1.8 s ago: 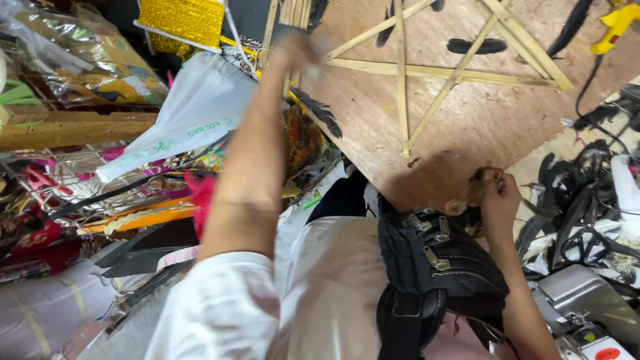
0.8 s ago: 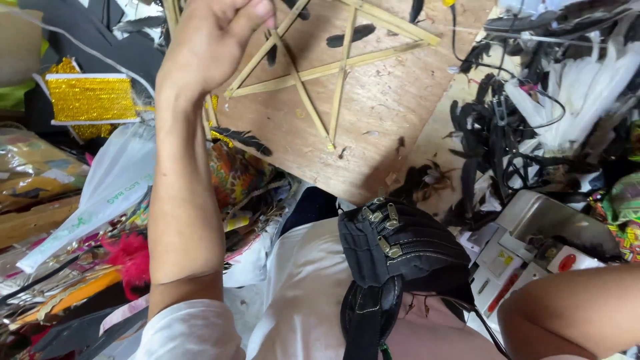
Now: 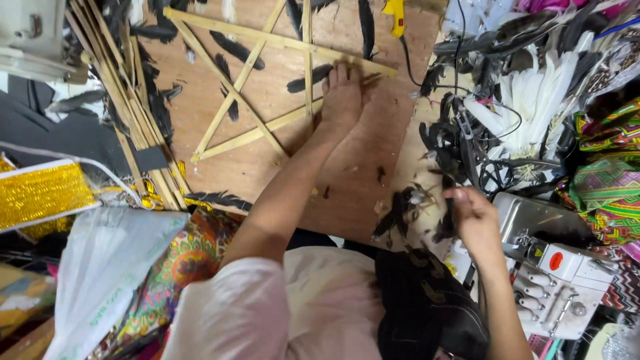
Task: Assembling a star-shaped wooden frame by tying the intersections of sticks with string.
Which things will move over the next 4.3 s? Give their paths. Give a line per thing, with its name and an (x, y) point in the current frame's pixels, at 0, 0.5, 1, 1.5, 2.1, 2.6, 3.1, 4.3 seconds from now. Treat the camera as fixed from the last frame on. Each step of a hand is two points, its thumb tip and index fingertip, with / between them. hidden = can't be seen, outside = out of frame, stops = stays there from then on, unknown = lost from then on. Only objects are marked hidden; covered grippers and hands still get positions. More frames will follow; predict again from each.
star-shaped wooden stick frame: (276, 80) (298, 103) (315, 139) (297, 119) (297, 126) (267, 117) (268, 115) (283, 125)
thin string: hidden hidden hidden (476, 126) (457, 128) (484, 95) (457, 131) hidden
left hand: (372, 98)/(358, 77) (417, 114)/(412, 116) (450, 140)/(439, 114) (454, 93)/(469, 73) (453, 154)/(471, 133) (434, 110)/(423, 128) (436, 105)/(423, 120) (460, 165)/(449, 169)
right hand: (451, 192)/(437, 197) (490, 161)/(471, 150) (469, 123)/(470, 98) (491, 147)/(481, 155) (457, 124)/(457, 134) (497, 89)/(484, 92) (446, 156)/(440, 154) (521, 156)/(499, 170)

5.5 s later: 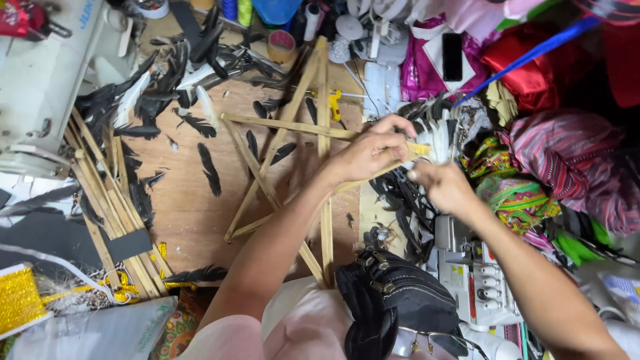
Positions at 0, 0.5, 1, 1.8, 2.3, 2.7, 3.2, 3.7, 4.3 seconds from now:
star-shaped wooden stick frame: (296, 166) (299, 164) (294, 166) (294, 168) (286, 167) (291, 167) (290, 166) (298, 161) (312, 160)
thin string: (416, 164) (424, 138) (416, 131) (409, 161) (413, 146) (417, 132) (415, 145) (413, 157) hidden
left hand: (407, 150)/(402, 162) (408, 151)/(402, 162) (404, 150)/(396, 161) (399, 149)/(395, 160) (395, 148)/(391, 160) (398, 152)/(394, 163) (398, 153)/(395, 164) (407, 142)/(411, 147) (416, 154)/(422, 160)
right hand: (423, 182)/(415, 177) (432, 132)/(422, 131) (420, 123)/(415, 132) (413, 174)/(408, 177) (410, 160)/(406, 161) (422, 125)/(420, 131) (424, 127)/(410, 133) (422, 176)/(415, 177) (473, 87)/(466, 90)

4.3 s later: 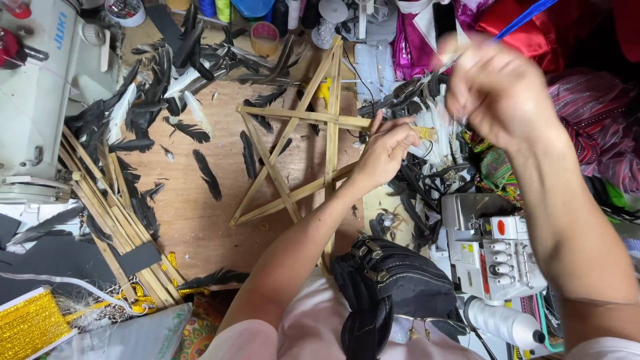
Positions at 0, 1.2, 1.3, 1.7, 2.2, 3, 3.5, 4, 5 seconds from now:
star-shaped wooden stick frame: (304, 158) (337, 189) (331, 188) (335, 190) (335, 190) (332, 189) (332, 192) (332, 186) (331, 193)
thin string: hidden (403, 175) (401, 172) (403, 176) (399, 183) (405, 173) (409, 167) (404, 166) (395, 163)
left hand: (410, 141)/(417, 146) (404, 181)/(404, 189) (402, 182)/(396, 187) (397, 180)/(400, 178) (393, 173)/(400, 178) (396, 169)/(398, 177) (411, 174)/(413, 180) (386, 156)/(392, 158) (393, 160)/(399, 166)
right hand: (458, 69)/(451, 73) (405, 169)/(400, 173) (403, 168)/(398, 170) (404, 171)/(402, 172) (406, 184)/(401, 182) (441, 147)/(448, 128) (403, 153)/(403, 155) (444, 140)/(451, 115) (396, 158)/(396, 147)

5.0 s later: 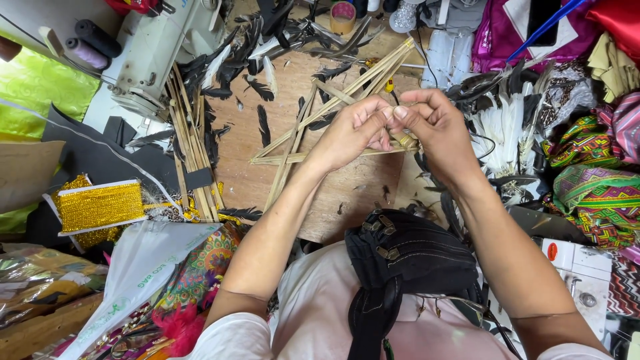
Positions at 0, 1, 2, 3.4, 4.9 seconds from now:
thin string: (394, 114) (403, 112) (405, 122) (399, 117) (391, 114)
left hand: (390, 108)/(397, 118) (399, 128)/(404, 127) (392, 113)/(395, 115) (393, 115)/(396, 111) (384, 122)/(392, 114)
right hand: (396, 109)/(401, 100) (399, 105)/(398, 107) (410, 105)/(411, 112) (403, 124)/(403, 124) (381, 112)/(385, 118)

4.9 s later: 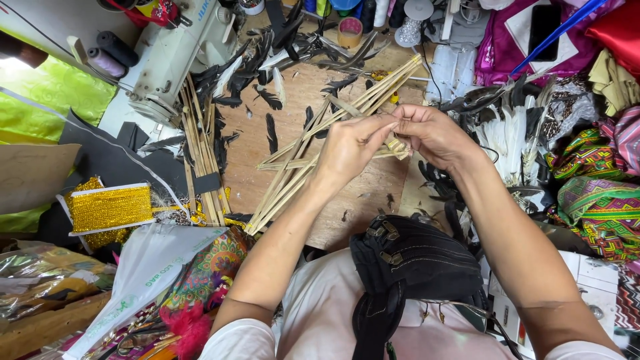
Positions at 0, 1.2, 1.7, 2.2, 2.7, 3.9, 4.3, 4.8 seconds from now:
star-shaped wooden stick frame: (332, 138) (331, 141) (336, 145) (342, 141) (357, 141) (347, 155) (346, 158) (353, 156)
thin string: (397, 124) (413, 143) (416, 159) (426, 157) (435, 155) hidden hidden (420, 212)
left hand: (390, 131)/(398, 124) (375, 136)/(379, 143) (381, 150)/(383, 163) (410, 168)/(427, 165) (426, 170)/(428, 169) (419, 191)/(417, 194) (414, 200)/(418, 204) (423, 204)/(425, 204)
right hand: (388, 122)/(391, 128) (451, 91)/(446, 100) (424, 126)/(429, 134) (440, 151)/(442, 156) (438, 145)/(440, 153) (431, 214)/(429, 216) (408, 226)/(410, 213) (412, 225)/(406, 224)

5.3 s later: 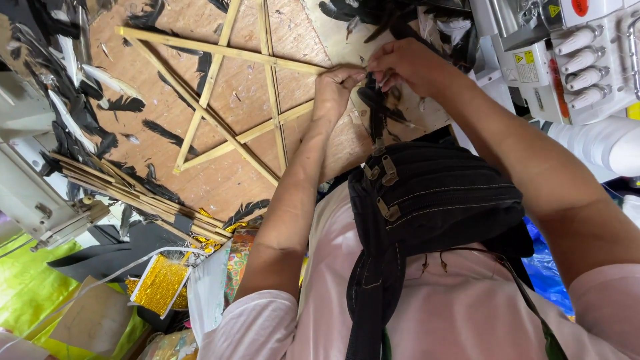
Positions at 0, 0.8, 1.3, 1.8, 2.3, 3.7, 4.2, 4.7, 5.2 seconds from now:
star-shaped wooden stick frame: (238, 95) (237, 90) (240, 82) (235, 71) stops
thin string: (366, 74) (362, 79) (359, 81) (353, 85) (358, 97) hidden (353, 94) (353, 93) (357, 88)
left hand: (363, 76)/(367, 71) (346, 80)/(361, 79) (353, 86)/(359, 82) (346, 90)/(354, 86) (350, 91)/(358, 88) (350, 86)/(355, 91) (349, 88)/(352, 96) (350, 87)/(352, 93) (353, 86)/(356, 91)
right hand: (368, 67)/(370, 69) (460, 31)/(441, 38) (364, 78)/(362, 81) (370, 91)/(364, 97) (371, 92)/(362, 93) (410, 11)/(407, 19) (354, 92)/(355, 95) (356, 95)/(357, 91) (357, 79)/(355, 83)

